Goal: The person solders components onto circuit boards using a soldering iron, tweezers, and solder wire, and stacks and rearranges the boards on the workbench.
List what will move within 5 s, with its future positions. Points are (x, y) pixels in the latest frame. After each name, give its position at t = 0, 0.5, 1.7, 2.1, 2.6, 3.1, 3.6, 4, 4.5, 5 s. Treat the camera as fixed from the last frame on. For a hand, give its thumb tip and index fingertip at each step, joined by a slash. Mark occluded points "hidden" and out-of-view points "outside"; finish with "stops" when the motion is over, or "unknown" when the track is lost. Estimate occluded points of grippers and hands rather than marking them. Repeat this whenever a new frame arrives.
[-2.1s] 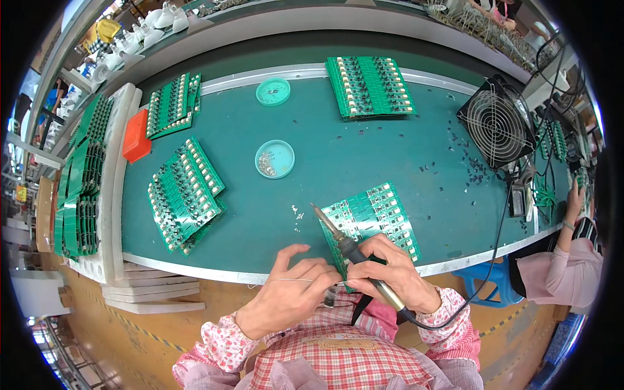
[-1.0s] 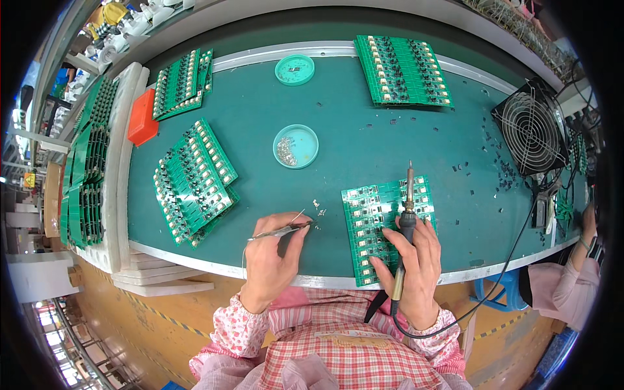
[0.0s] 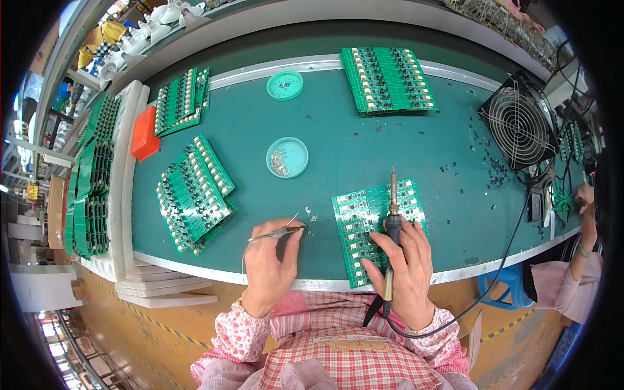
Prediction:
soldering iron: (392, 233) (398, 238) (400, 236) (401, 240) (396, 241) (388, 249) (412, 239) (410, 228) (413, 223) (426, 228)
metal tweezers: (279, 232) (310, 214) (316, 219) (317, 219) (318, 219) (319, 219) (319, 219) (318, 214) (265, 223) (278, 225)
thin solder wire: (259, 238) (286, 220) (289, 226) (289, 226) (290, 226) (289, 227) (288, 227) (286, 225) (246, 230) (259, 231)
left hand: (296, 235)/(295, 229) (324, 217)/(326, 211) (329, 219)/(332, 209) stops
right hand: (366, 260)/(374, 234) (367, 270)/(377, 241) (402, 253)/(403, 239) (399, 254)/(401, 242) (389, 245)/(390, 236) (374, 256)/(381, 243) (390, 258)/(400, 238) (382, 259)/(401, 224) (385, 253)/(403, 221) (401, 249)/(417, 228)

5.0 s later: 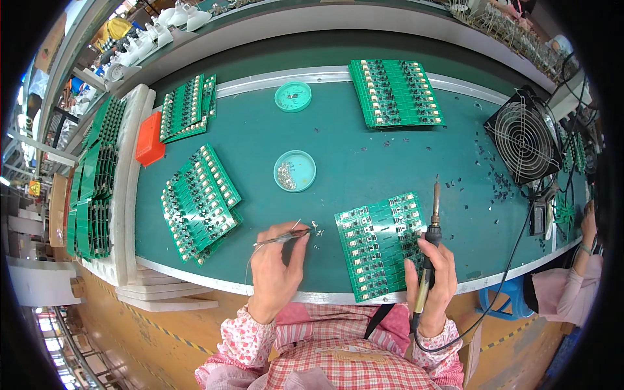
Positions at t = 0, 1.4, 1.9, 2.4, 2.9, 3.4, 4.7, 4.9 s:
soldering iron: (431, 244) (434, 249) (433, 249) (432, 251) (428, 256) (407, 264) (396, 266) (395, 268)
metal tweezers: (285, 237) (279, 238) (282, 237) (319, 234) (321, 238) (323, 240) stops
thin solder wire: (265, 243) (261, 243) (264, 242) (292, 242) (293, 245) stops
left hand: (301, 239)/(300, 230) (297, 236)/(296, 231) (303, 236)/(304, 230) (334, 236)/(337, 229) (334, 237)/(337, 229) stops
right hand: (406, 263)/(423, 243) (413, 263)/(426, 247) (413, 262)/(425, 248) (411, 264)/(424, 248) (410, 267)/(421, 254) (403, 276)/(407, 265) (386, 268)/(390, 262) (383, 273)/(388, 266)

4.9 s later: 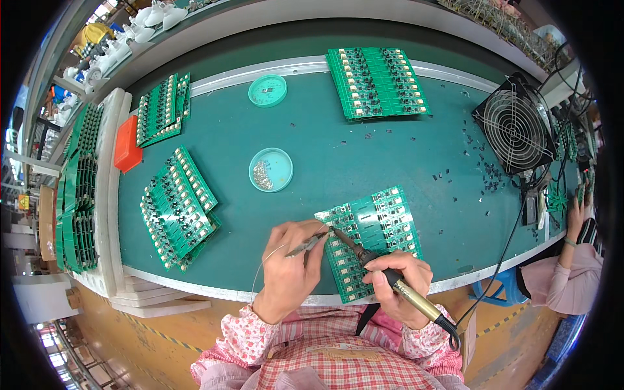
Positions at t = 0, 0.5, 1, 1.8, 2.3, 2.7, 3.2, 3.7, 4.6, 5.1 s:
soldering iron: (381, 267) (402, 268) (370, 252) (412, 248) (417, 252) (419, 252) (419, 252) (420, 253) (418, 254) (403, 279)
metal tweezers: (306, 243) (305, 241) (331, 296) (284, 271) (263, 243) (265, 245) (266, 247) (267, 249) (303, 250) (304, 250)
thin solder wire: (276, 249) (275, 248) (294, 282) (252, 278) (244, 249) (246, 251) (246, 253) (247, 255) (276, 257) (276, 258)
right hand: (369, 273)/(374, 265) (392, 272)/(395, 266) (351, 278)/(356, 261) (389, 261)/(392, 256) (395, 263)/(398, 257) (396, 264)/(400, 257) (397, 264)/(400, 256) (398, 264)/(401, 258) (394, 267)/(400, 258) (401, 296)/(399, 283)

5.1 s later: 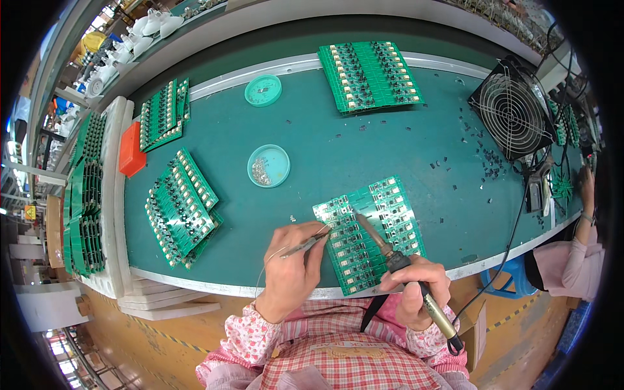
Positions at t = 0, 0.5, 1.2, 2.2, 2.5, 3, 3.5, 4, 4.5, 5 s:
soldering iron: (403, 268) (394, 272) (386, 264) (383, 265) (394, 266) (393, 242) (405, 231) stops
metal tweezers: (304, 244) (306, 245) (308, 245) (311, 245) (310, 244) (297, 242) (268, 241) stops
thin solder wire: (277, 253) (278, 252) (279, 252) (280, 253) (280, 252) (272, 252) (251, 248) stops
green circuit board panel: (366, 234) (366, 234) (366, 234) (366, 234) (366, 234) (364, 232) (357, 219) stops
left hand: (320, 240)/(322, 229) (321, 241)/(323, 228) (321, 241)/(324, 229) (323, 240)/(327, 229) (322, 240)/(327, 230) (310, 241)/(313, 230) (283, 239)/(282, 230) (286, 239)/(287, 233) stops
right hand: (400, 285)/(398, 273) (389, 286)/(386, 276) (383, 264)/(378, 264) (370, 272)/(368, 269) (383, 272)/(381, 269) (365, 277)/(377, 240) (373, 257)/(391, 227) (376, 258)/(392, 230) stops

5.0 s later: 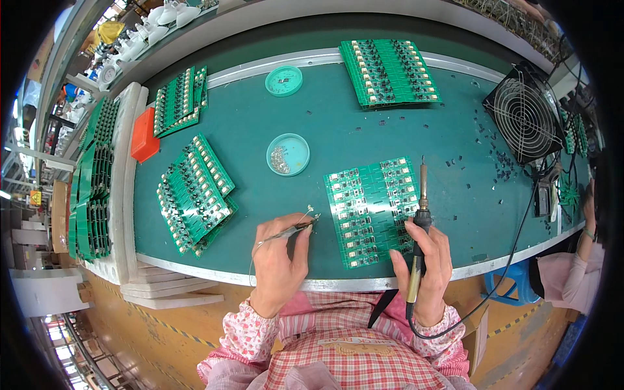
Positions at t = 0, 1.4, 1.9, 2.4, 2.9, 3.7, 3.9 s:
soldering iron: (421, 227) (421, 246) (419, 244) (414, 254) (405, 252) (396, 246) (393, 244)
metal tweezers: (287, 232) (309, 225) (313, 221) (316, 221) stops
thin solder wire: (267, 239) (285, 233) (287, 228) stops
left hand: (303, 230)/(304, 223) (324, 225)/(328, 217) (327, 219)/(331, 211) stops
right hand: (391, 253)/(409, 226) (400, 255)/(414, 239) (399, 255)/(411, 239) (401, 262)/(410, 249) (394, 265)/(402, 251) (389, 245)/(393, 241) (385, 245)/(389, 240)

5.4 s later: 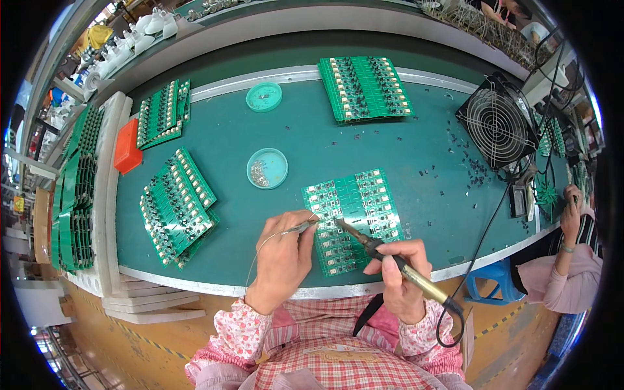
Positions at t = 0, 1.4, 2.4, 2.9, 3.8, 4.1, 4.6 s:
soldering iron: (388, 256) (385, 251) (350, 262) (412, 243) (417, 244) (416, 246) (413, 249)
metal tweezers: (298, 228) (299, 228) (309, 298) (258, 232) (259, 231) (259, 232) (289, 236)
thin solder wire: (271, 236) (270, 236) (275, 285) (239, 241) (240, 238) (240, 240) (263, 243)
left hand: (310, 228)/(311, 220) (310, 228)/(312, 219) (304, 285)/(315, 276) (276, 235)/(273, 225) (278, 231)/(276, 223) (276, 231)/(276, 224) (306, 238)/(305, 233)
right hand: (379, 258)/(383, 248) (379, 259)/(376, 249) (332, 287)/(333, 276) (389, 255)/(392, 252) (393, 260)/(399, 254) (393, 260)/(398, 254) (392, 257)/(400, 249)

